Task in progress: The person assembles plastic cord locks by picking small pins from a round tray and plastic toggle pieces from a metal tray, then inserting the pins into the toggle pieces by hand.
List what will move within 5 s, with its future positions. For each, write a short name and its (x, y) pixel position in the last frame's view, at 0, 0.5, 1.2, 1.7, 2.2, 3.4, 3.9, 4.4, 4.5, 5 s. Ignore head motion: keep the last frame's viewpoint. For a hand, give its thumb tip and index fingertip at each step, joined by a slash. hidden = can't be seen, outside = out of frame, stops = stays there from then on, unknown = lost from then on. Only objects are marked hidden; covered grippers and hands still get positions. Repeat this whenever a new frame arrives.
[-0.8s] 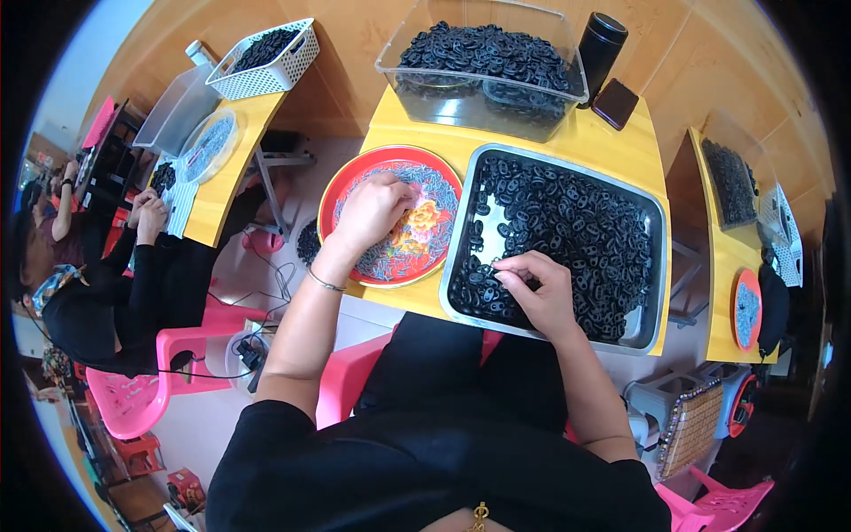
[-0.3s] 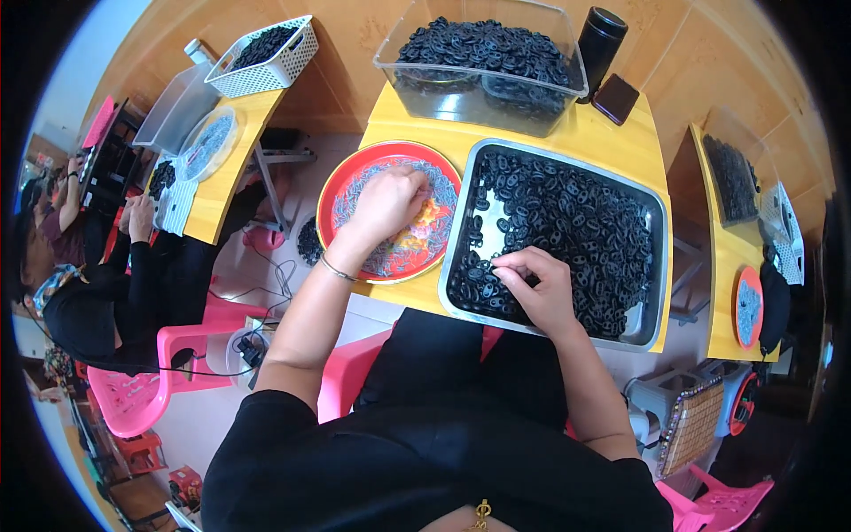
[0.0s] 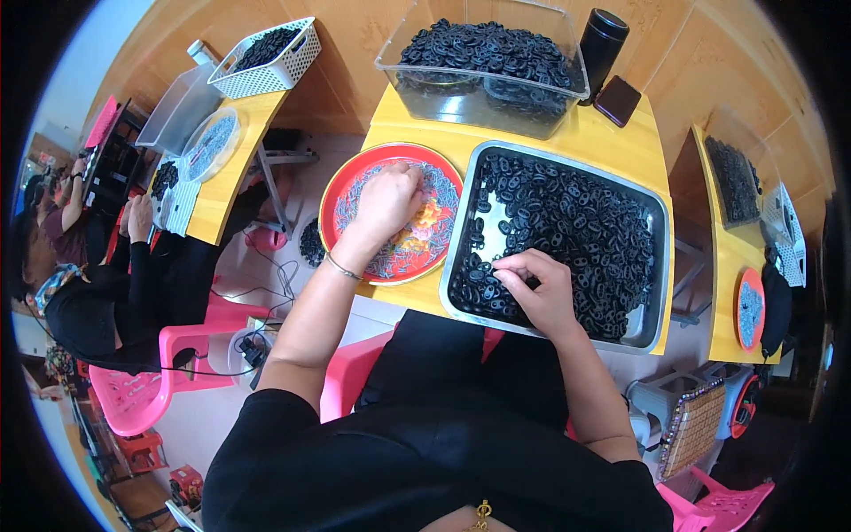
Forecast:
small metal pin: hidden (426, 200) (451, 221) (457, 224) (482, 251) (489, 263) (487, 260) (492, 261) hidden hidden
black plastic toggle piece: hidden hidden hidden (493, 263) (499, 256) (493, 263) (498, 260) (497, 261) (505, 254) (533, 230)
left hand: (423, 190)/(416, 183) (420, 197)/(413, 192) (448, 218)/(451, 209) (450, 221)/(458, 210) (477, 252)/(480, 231) (486, 264)/(485, 231) (485, 258)/(485, 243) (488, 260)/(488, 254) (488, 246)/(488, 232) (502, 223)/(505, 219)
right hand: (503, 271)/(503, 263) (504, 271)/(503, 263) (519, 240)/(517, 236) (507, 259)/(505, 250) (511, 258)/(505, 246) (502, 267)/(503, 259) (504, 265)/(508, 255) (503, 266)/(504, 255) (516, 256)/(514, 245) (544, 233)/(541, 223)

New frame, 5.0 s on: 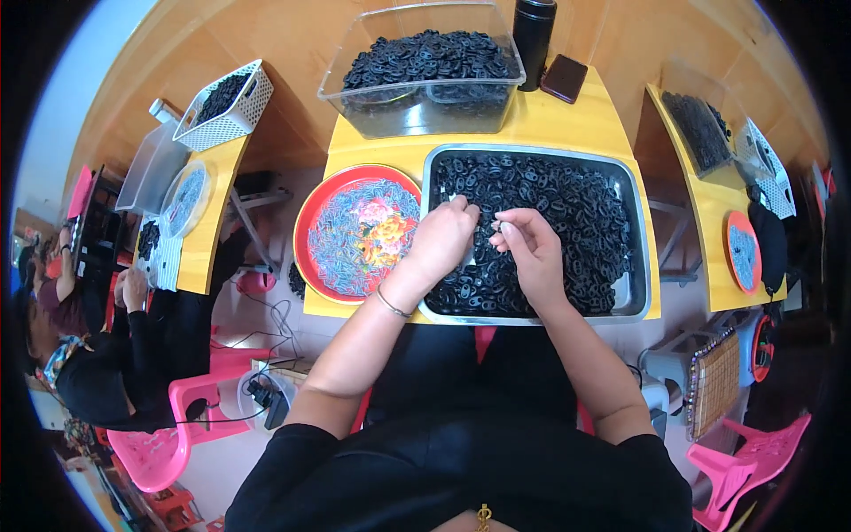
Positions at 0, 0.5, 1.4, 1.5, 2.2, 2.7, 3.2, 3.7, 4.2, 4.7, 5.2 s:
black plastic toggle piece: (497, 223) (494, 214) (467, 246) (468, 247) (469, 245) (467, 249) (467, 250) (465, 255) (462, 258) (462, 274) (462, 273)
black plastic oval toggle housing: hidden (465, 227) (456, 246) (457, 247) (447, 243) (452, 244) (457, 248) (460, 250) (459, 256) (462, 272) (462, 273)
left hand: (470, 224)/(472, 219) (468, 231)/(471, 223) (450, 249)/(452, 235) (450, 251)/(451, 235) (445, 245)/(448, 226) (449, 247)/(448, 231) (451, 252)/(452, 235) (454, 257)/(457, 239) (451, 257)/(455, 245) (452, 270)/(447, 246) (451, 268)/(447, 242)
right hand: (509, 223)/(504, 215) (501, 215)/(498, 202) (472, 251)/(470, 239) (474, 252)/(470, 238) (475, 250)/(477, 239) (476, 252)/(476, 240) (473, 253)/(476, 240) (472, 253)/(480, 246) (466, 263)/(465, 240) (464, 283)/(462, 262) (465, 286)/(459, 263)

